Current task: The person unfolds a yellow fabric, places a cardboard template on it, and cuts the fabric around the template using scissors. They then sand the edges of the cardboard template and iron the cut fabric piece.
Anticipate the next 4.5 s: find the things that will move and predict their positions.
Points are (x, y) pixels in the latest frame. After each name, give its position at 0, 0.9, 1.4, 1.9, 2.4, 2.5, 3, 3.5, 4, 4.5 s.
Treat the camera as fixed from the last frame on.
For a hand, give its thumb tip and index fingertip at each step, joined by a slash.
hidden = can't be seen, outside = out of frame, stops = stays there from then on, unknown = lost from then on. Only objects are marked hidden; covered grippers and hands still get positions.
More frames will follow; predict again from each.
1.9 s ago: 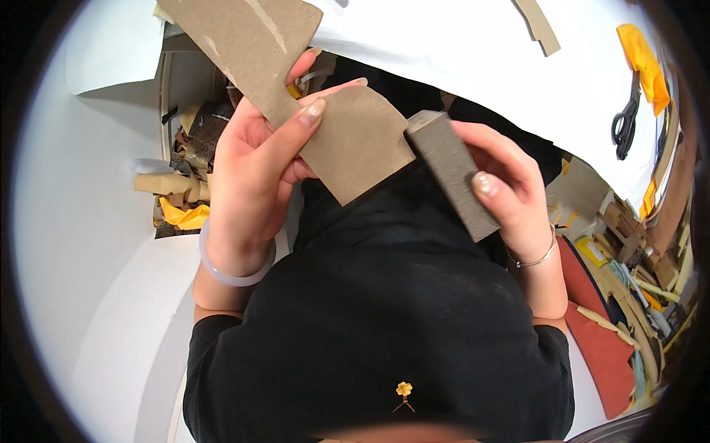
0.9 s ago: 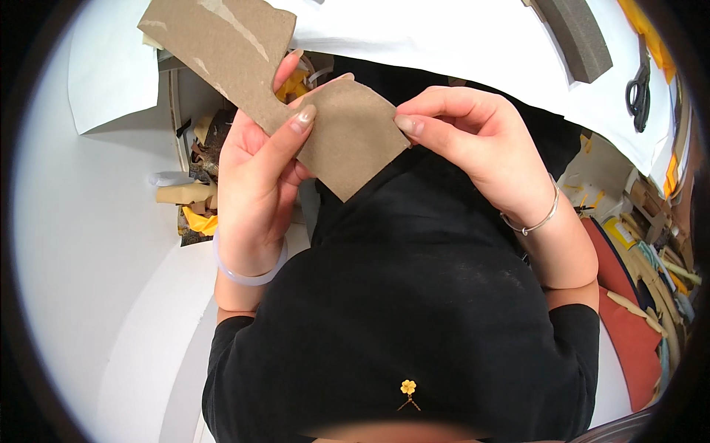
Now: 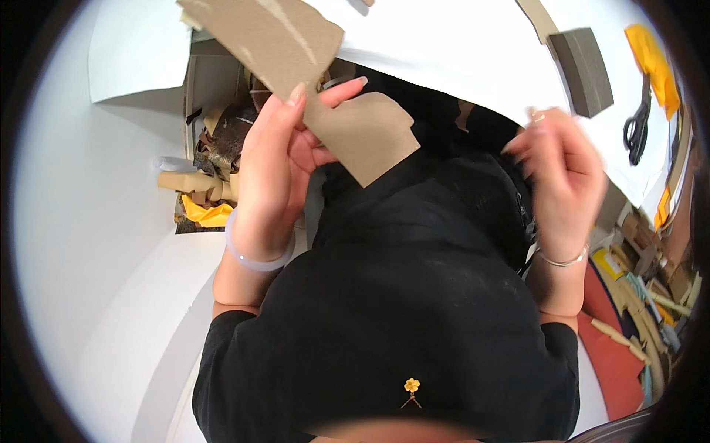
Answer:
dark gray sanding block: (581, 71) (581, 71) (581, 71) (614, 66) (663, 171) (661, 188) stops
yellow fabric square: (653, 66) (653, 66) (653, 66) (653, 66) (653, 66) (653, 66) (654, 62) (623, 20) (537, 10) hidden
left hand: (301, 89)/(324, 67) (157, 140)/(154, 87) (498, 20)/outside (601, 86)/(611, 29) unknown

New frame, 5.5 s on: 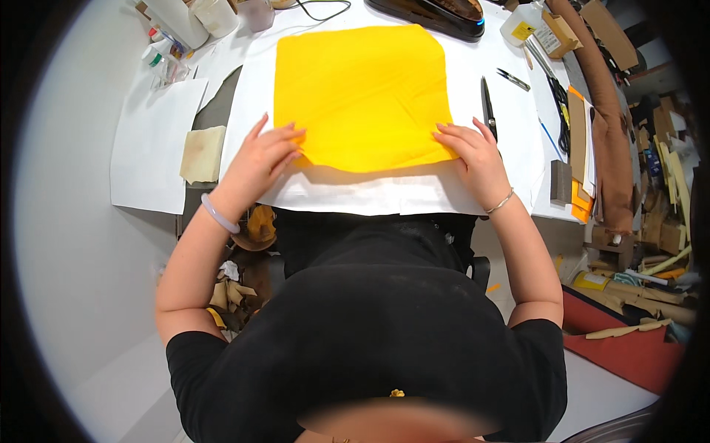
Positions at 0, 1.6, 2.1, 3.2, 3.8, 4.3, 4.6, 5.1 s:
yellow fabric square: (362, 100) (352, 122) (371, 110) (382, 119) stops
black and copper cordless iron: (435, 7) (435, 7) (435, 7) (435, 1) outside (367, 105) (367, 74) (365, 75)
left hand: (295, 155)/(299, 147) (360, 132)/(341, 91) (329, 90)/(327, 65) (346, 161)/(347, 118) (350, 188)/(345, 149) (345, 204)/(340, 168) (347, 207)/(342, 169) (315, 191)/(306, 156)
right hand: (459, 148)/(442, 135) (410, 84)/(411, 65) (425, 104)/(427, 76) outside outside (364, 90)/(379, 68) (356, 59)/(377, 41) (356, 59)/(380, 43)

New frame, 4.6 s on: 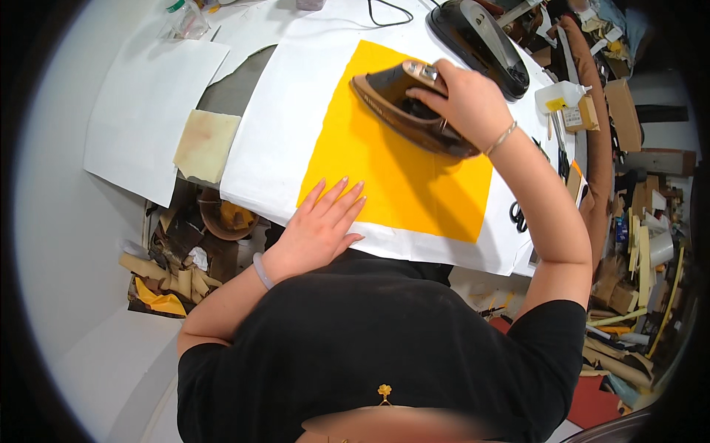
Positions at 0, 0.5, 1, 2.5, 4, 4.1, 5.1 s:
black and copper cordless iron: (415, 109) (412, 109) (413, 119) (428, 125) (415, 114) (405, 104) (414, 85)
left hand: (356, 239)/(361, 200) (331, 220)/(332, 182) (285, 201)/(285, 169) (259, 178)/(264, 147) (337, 184)/(337, 147) (335, 191)/(334, 154) (325, 204)/(325, 170)
right hand: (415, 92)/(440, 81) (415, 92)/(442, 84) (415, 85)/(438, 87) (434, 77)/(454, 87) (414, 72)/(435, 74) (401, 60)/(422, 59) (423, 47)/(436, 37)

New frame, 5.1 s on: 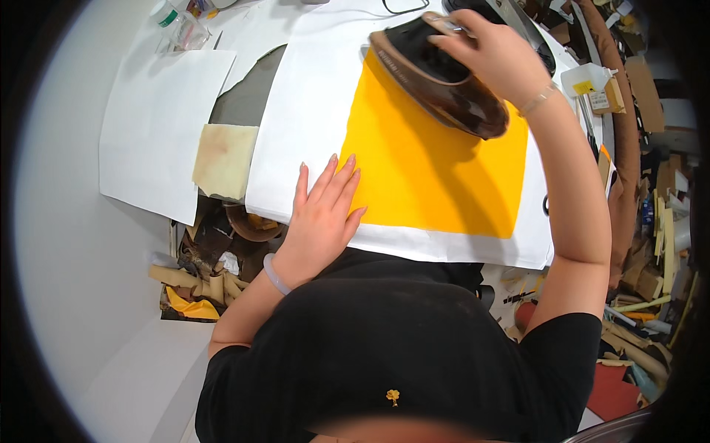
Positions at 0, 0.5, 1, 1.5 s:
black and copper cordless iron: (439, 78) (533, 25) (525, 38) (529, 47)
left hand: (357, 211)/(354, 176) (338, 143)/(335, 123) (352, 61)/(338, 49) (363, 51)/(350, 49)
right hand: (447, 38)/(458, 25) outside outside (548, 5)/(549, 0)

